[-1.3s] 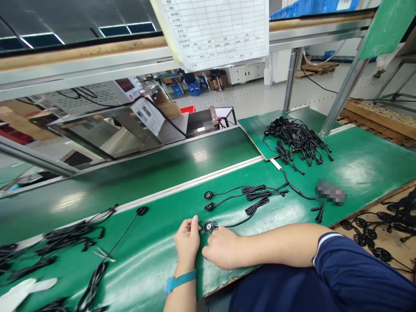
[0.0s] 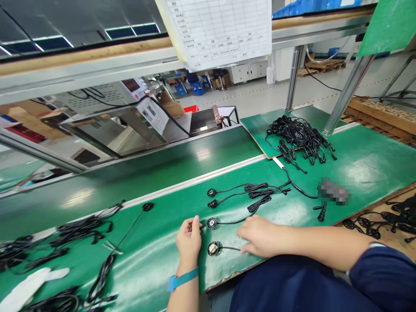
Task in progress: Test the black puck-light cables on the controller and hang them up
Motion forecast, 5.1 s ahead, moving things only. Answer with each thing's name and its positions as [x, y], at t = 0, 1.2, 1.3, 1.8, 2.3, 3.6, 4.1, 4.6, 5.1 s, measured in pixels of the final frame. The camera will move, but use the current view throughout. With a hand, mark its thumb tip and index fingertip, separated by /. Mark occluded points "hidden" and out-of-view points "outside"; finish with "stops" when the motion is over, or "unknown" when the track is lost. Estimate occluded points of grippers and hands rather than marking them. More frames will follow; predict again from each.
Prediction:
black puck-light cable: [233, 249] [264, 254] [266, 249] [270, 229] [270, 229] [254, 227] [254, 227] [255, 226] [251, 229]
black puck-light cable: [261, 194] [261, 194] [261, 194] [261, 194] [252, 197] [248, 195] stops
left hand: [198, 219]/[199, 224] [215, 240]/[208, 230] [215, 235]/[207, 222] [219, 212]/[216, 201] [208, 214]/[207, 205] [252, 230]/[251, 226] [252, 230]/[252, 226] [251, 231]/[250, 223] [292, 212]/[288, 214]
right hand: [241, 256]/[243, 241] [289, 252]/[284, 254] [289, 246]/[284, 247] [272, 199]/[269, 189] [261, 204]/[258, 196] [284, 208]/[274, 206] [284, 208]/[275, 204] [288, 210]/[286, 208] [315, 209]/[316, 208]

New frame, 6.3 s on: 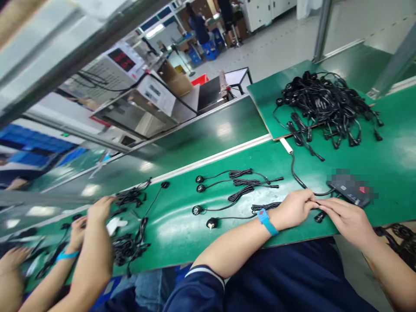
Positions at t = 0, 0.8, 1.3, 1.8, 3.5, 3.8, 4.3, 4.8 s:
black puck-light cable: [261, 208] [264, 209] [267, 208] [268, 208] [267, 209] [267, 209] [260, 210] [247, 211]
left hand: [319, 204]/[317, 205] [215, 225]/[212, 212] [214, 222]/[209, 216] [214, 223]/[205, 213] [193, 212]/[196, 210] [194, 211]/[192, 207] [302, 217]/[298, 207] [287, 201]/[284, 199]
right hand: [324, 208]/[314, 203] [354, 214]/[360, 204] [354, 212]/[363, 198] [359, 213]/[363, 196] [358, 213]/[362, 200] [352, 215]/[365, 202] [315, 214]/[315, 205] [316, 206]/[318, 209]

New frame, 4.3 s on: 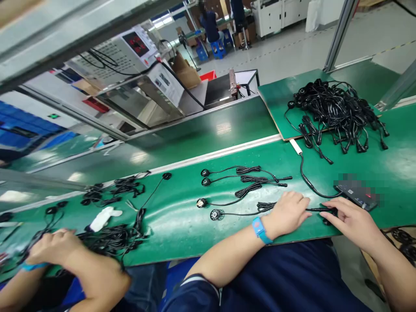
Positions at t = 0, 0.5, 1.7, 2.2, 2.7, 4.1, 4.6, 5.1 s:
black puck-light cable: [266, 207] [256, 206] [263, 208] stops
black puck-light cable: [248, 190] [248, 190] [273, 196] [275, 194] stops
left hand: [312, 215]/[307, 205] [296, 199]/[293, 197] [324, 203]/[322, 203] unknown
right hand: [323, 213]/[322, 205] [324, 206]/[325, 209] [332, 206]/[323, 200] unknown

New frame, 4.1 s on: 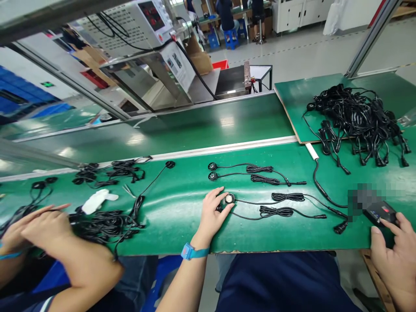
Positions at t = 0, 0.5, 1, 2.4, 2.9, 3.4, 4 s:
black puck-light cable: [287, 198] [287, 198] [288, 197] [286, 199] [286, 199] [278, 199] hidden
left hand: [231, 204]/[228, 195] [231, 204]/[228, 195] [231, 203]/[231, 197] [211, 174]/[209, 175] [218, 175]/[214, 172] [326, 219]/[317, 217] [307, 187]/[305, 187]
right hand: [372, 228]/[380, 219] [372, 228]/[380, 218] [373, 228]/[379, 220] [372, 229]/[376, 222] [368, 232]/[388, 221] [339, 218]/[335, 213] [345, 215]/[338, 208]

